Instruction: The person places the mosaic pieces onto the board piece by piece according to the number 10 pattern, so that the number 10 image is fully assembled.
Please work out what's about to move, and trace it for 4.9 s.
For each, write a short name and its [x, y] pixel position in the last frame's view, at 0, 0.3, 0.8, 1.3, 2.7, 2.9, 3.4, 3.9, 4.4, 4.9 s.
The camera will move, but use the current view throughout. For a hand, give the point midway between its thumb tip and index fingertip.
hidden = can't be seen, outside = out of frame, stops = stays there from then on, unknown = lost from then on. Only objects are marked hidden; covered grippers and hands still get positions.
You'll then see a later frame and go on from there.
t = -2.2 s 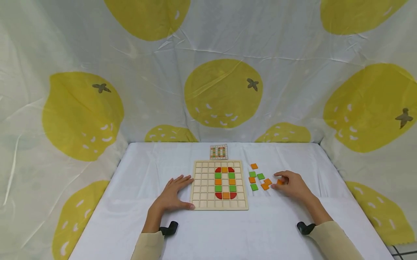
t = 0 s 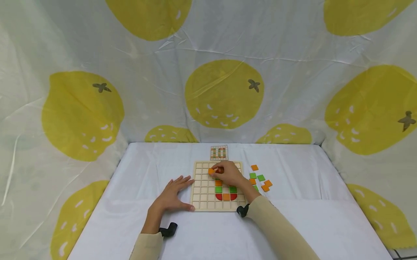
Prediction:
orange square mosaic tile: [212, 171] [202, 170] [199, 171] stops
green square mosaic tile: [261, 178] [261, 178] [261, 178] [261, 178] [261, 178] [261, 178] [261, 178] [261, 177] [257, 175] [242, 166]
right hand: [207, 173] [198, 172] [194, 171] [195, 169] [258, 177] [260, 178] [262, 182] [260, 179] [256, 177] [239, 169]

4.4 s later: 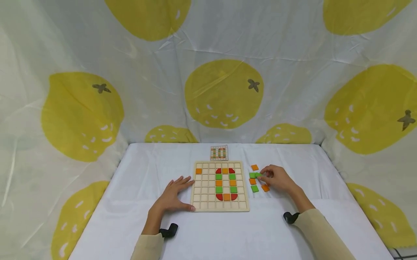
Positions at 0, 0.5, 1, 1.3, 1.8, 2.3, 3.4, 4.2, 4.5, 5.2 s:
green square mosaic tile: [257, 175] [242, 166] [220, 170] [213, 169] [206, 171] stops
right hand: [256, 176] [239, 169] [217, 171] [209, 170] [201, 171] [201, 171] [250, 175] [271, 184] stops

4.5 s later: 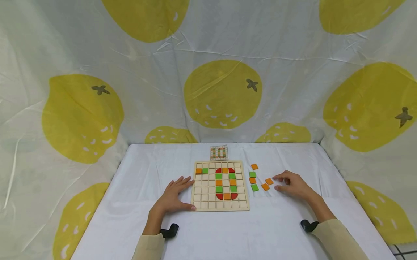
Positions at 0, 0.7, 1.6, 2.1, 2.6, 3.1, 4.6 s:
orange square mosaic tile: [269, 181] [269, 181] [260, 173] [238, 172] [218, 175] [208, 176] [205, 177]
right hand: [271, 184] [268, 184] [256, 175] [234, 175] [214, 177] [203, 178] [224, 173]

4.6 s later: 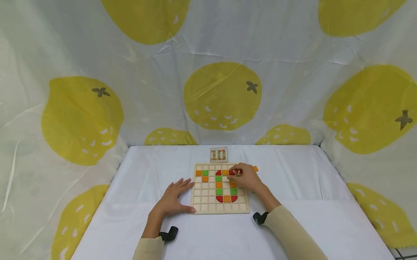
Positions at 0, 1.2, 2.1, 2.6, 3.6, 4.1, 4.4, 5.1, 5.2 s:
green square mosaic tile: hidden [257, 175] [258, 174] [256, 173] [220, 177] [209, 182] [206, 185] stops
right hand: [224, 175] [253, 178] [255, 175] [252, 176] [217, 180] [204, 184] [201, 186] stops

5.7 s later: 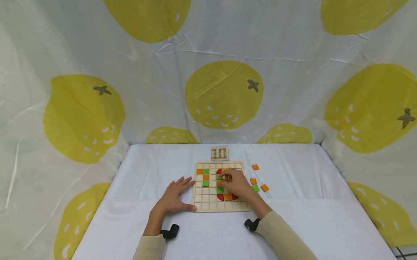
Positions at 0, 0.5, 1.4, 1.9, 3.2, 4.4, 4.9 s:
orange square mosaic tile: [265, 188] [265, 188] [265, 188] [265, 188] [256, 180] [216, 185] [207, 190]
right hand: [214, 182] [240, 182] [263, 188] [263, 189] [255, 183] [213, 188] [203, 192]

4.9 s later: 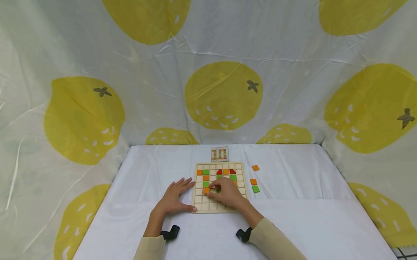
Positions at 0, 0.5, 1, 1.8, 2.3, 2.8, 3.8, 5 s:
green square mosaic tile: [256, 189] [256, 189] [256, 189] [256, 189] [256, 189] [256, 190] [256, 190] [229, 188]
right hand: [203, 193] [202, 193] [203, 193] [230, 186] [250, 189] [253, 193] [253, 193] [225, 191]

